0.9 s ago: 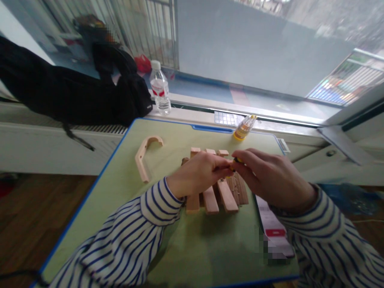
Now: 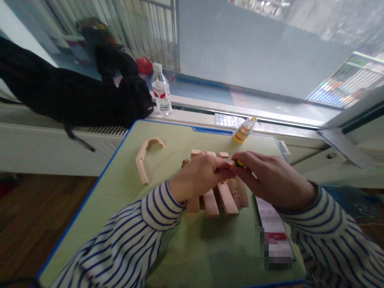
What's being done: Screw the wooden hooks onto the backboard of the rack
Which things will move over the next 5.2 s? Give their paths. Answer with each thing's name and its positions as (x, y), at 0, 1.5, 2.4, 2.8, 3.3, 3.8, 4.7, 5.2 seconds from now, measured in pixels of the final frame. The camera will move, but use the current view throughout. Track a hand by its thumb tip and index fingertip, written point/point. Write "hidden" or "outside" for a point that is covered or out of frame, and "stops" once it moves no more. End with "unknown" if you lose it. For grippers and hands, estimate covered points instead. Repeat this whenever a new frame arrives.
yellow and black screwdriver: (239, 164) (236, 166) (241, 164) (234, 165) (233, 170) (232, 175) (232, 173) (231, 172)
left hand: (235, 174)/(236, 176) (235, 174)/(230, 181) (237, 177)/(237, 177) (235, 177)/(236, 179) (236, 178)/(233, 182) (232, 226)/(233, 207) (229, 207)/(233, 203) (232, 218)/(228, 205)
right hand: (236, 172)/(233, 165) (232, 172)/(237, 171) (235, 174)/(231, 160) (236, 172)/(234, 167) (234, 173)/(235, 171) (236, 174)/(239, 175) (238, 170)/(244, 178) (235, 178)/(229, 174)

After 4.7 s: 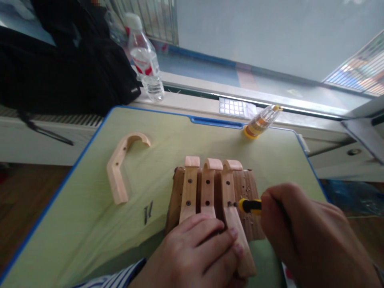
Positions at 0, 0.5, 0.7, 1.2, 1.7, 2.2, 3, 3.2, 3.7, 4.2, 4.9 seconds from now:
yellow and black screwdriver: (252, 206) (250, 207) (248, 206) (253, 207) (251, 208) (248, 206) (255, 203) (251, 207) (248, 205) (250, 204) (246, 210)
left hand: (247, 270)/(250, 253) outside/(242, 254) (248, 279)/(244, 252) (252, 282)/(245, 250) (237, 261)/(244, 245) (237, 263)/(242, 245) (239, 262)/(246, 245) (238, 262)/(246, 247) (239, 263)/(246, 246) (238, 263)/(247, 244) (238, 264)/(245, 247)
right hand: (263, 205)/(274, 221) (259, 222)/(248, 210) (254, 221)/(260, 222) (263, 208)/(268, 214) (260, 219)/(249, 211) (252, 214)/(258, 217) (264, 212)/(252, 193) (260, 221)/(245, 206) (258, 214)/(261, 217) (254, 208)/(254, 203) (263, 222)/(262, 222)

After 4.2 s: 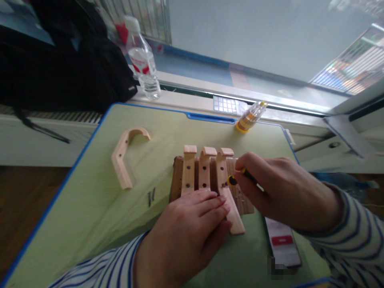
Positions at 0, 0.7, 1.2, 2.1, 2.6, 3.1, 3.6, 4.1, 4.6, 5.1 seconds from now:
right hand: (240, 179)/(241, 177) (247, 188)/(246, 188) (240, 181)/(246, 181) (242, 187)/(245, 187) (240, 187)/(242, 185) (242, 186)/(239, 179) (249, 188)/(243, 186) (242, 185)/(246, 185) (247, 185)/(248, 181) (245, 190)/(244, 190)

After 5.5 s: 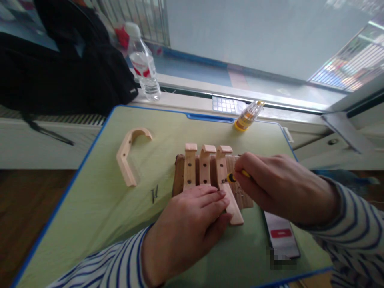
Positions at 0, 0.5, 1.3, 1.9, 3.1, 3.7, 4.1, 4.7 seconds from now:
left hand: (229, 217)/(235, 204) (229, 218)/(236, 204) (228, 218)/(235, 204) (229, 218)/(235, 205) (228, 217)/(235, 203) (235, 225)/(235, 206) stops
right hand: (239, 180)/(244, 179) (246, 174)/(246, 170) (240, 180)/(243, 180) (243, 180)/(241, 178) (239, 173)/(243, 175) (246, 185)/(244, 185) (243, 180)/(245, 181) (248, 187)/(242, 185)

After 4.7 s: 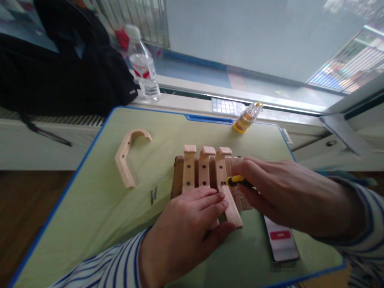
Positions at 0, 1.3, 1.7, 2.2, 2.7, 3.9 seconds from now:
left hand: (235, 227)/(236, 207) (237, 232)/(235, 206) (236, 232)/(235, 207) (235, 231)/(235, 205) (227, 203)/(229, 184) (232, 181)/(234, 180)
right hand: (247, 189)/(242, 187) (247, 186)/(245, 185) (242, 183)/(245, 186) (240, 175)/(244, 175) (243, 183)/(245, 179) (234, 179)/(233, 175)

